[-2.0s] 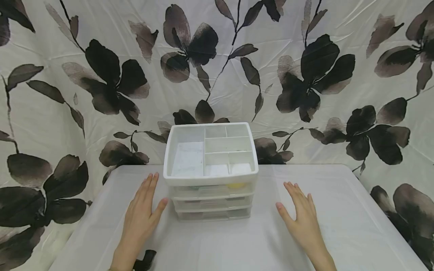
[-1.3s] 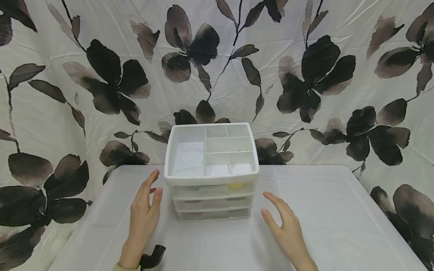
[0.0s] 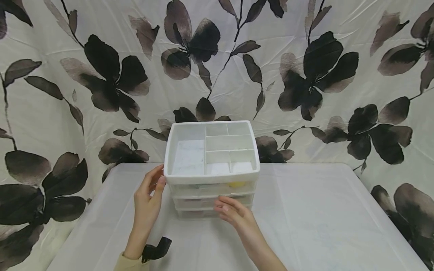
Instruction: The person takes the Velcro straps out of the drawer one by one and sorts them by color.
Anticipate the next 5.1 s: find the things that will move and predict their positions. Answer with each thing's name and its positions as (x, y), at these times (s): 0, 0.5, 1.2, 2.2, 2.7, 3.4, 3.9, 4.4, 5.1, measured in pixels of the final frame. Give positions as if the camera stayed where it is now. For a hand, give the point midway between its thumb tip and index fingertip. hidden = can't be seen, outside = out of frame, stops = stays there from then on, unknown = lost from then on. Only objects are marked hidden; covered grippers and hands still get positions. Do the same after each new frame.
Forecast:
clear plastic drawer: (212, 188) (212, 188) (213, 188) (212, 190) (212, 194) (211, 197) (211, 201) (211, 206) (211, 211)
right hand: (215, 199) (212, 194) (208, 190) (211, 190) (211, 195) (213, 203) (211, 211) (210, 221) (209, 231)

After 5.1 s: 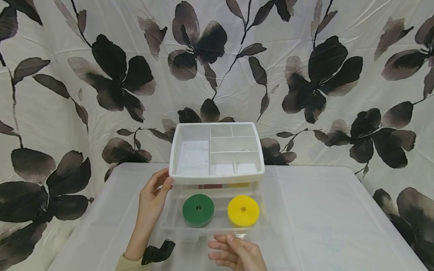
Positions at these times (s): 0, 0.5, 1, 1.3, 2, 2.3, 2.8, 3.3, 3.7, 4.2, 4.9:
yellow Velcro strap roll: (243, 211) (243, 211) (243, 211) (243, 211) (243, 211) (243, 211) (242, 213) (242, 213) (243, 211) (242, 205) (249, 197)
right hand: (213, 231) (213, 237) (217, 252) (224, 242) (232, 209) (233, 212) (234, 215) (232, 215) (231, 213) (231, 210) (241, 200)

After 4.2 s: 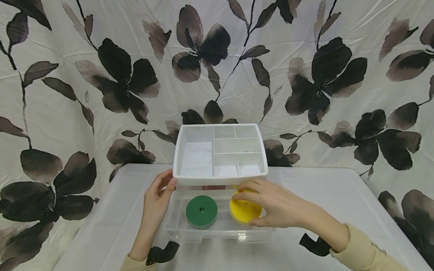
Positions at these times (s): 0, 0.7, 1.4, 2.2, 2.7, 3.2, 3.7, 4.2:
yellow Velcro strap roll: (245, 206) (252, 198) (277, 184) (288, 176) (282, 179) (275, 185) (274, 188) (273, 188)
right hand: (235, 211) (244, 201) (269, 186) (278, 177) (271, 178) (263, 183) stops

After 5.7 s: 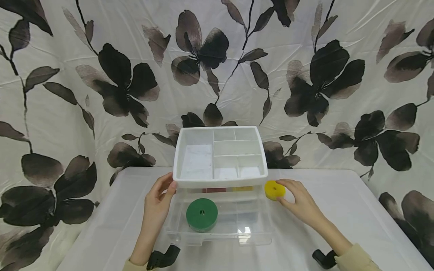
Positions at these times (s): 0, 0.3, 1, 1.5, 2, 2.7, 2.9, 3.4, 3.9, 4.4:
right hand: (270, 189) (268, 188) (257, 191) (232, 199) (215, 210) (197, 216) (194, 217) (192, 220) (195, 221) (198, 218)

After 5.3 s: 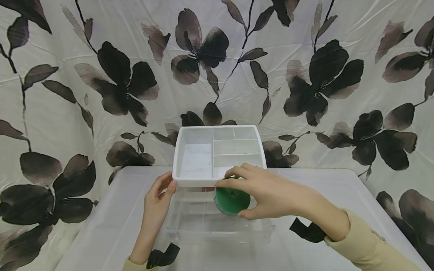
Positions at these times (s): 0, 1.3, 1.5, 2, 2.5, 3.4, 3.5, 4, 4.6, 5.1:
green Velcro strap roll: (232, 197) (288, 193) (290, 195) (288, 199) (284, 204) (279, 208) stops
right hand: (220, 201) (276, 190) (277, 193) (275, 196) (271, 201) (265, 205) (265, 205) (266, 207) (270, 208) (266, 226)

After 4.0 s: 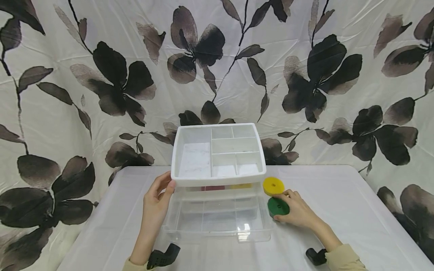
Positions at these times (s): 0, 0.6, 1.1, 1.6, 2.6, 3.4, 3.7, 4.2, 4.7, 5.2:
clear plastic drawer: (218, 214) (218, 214) (218, 214) (218, 214) (218, 214) (218, 211) (219, 208) (218, 203) (218, 199) (219, 196)
right hand: (266, 205) (270, 206) (266, 224) (250, 247) (214, 251) (208, 235) (209, 229) (210, 217) (210, 208) (210, 199)

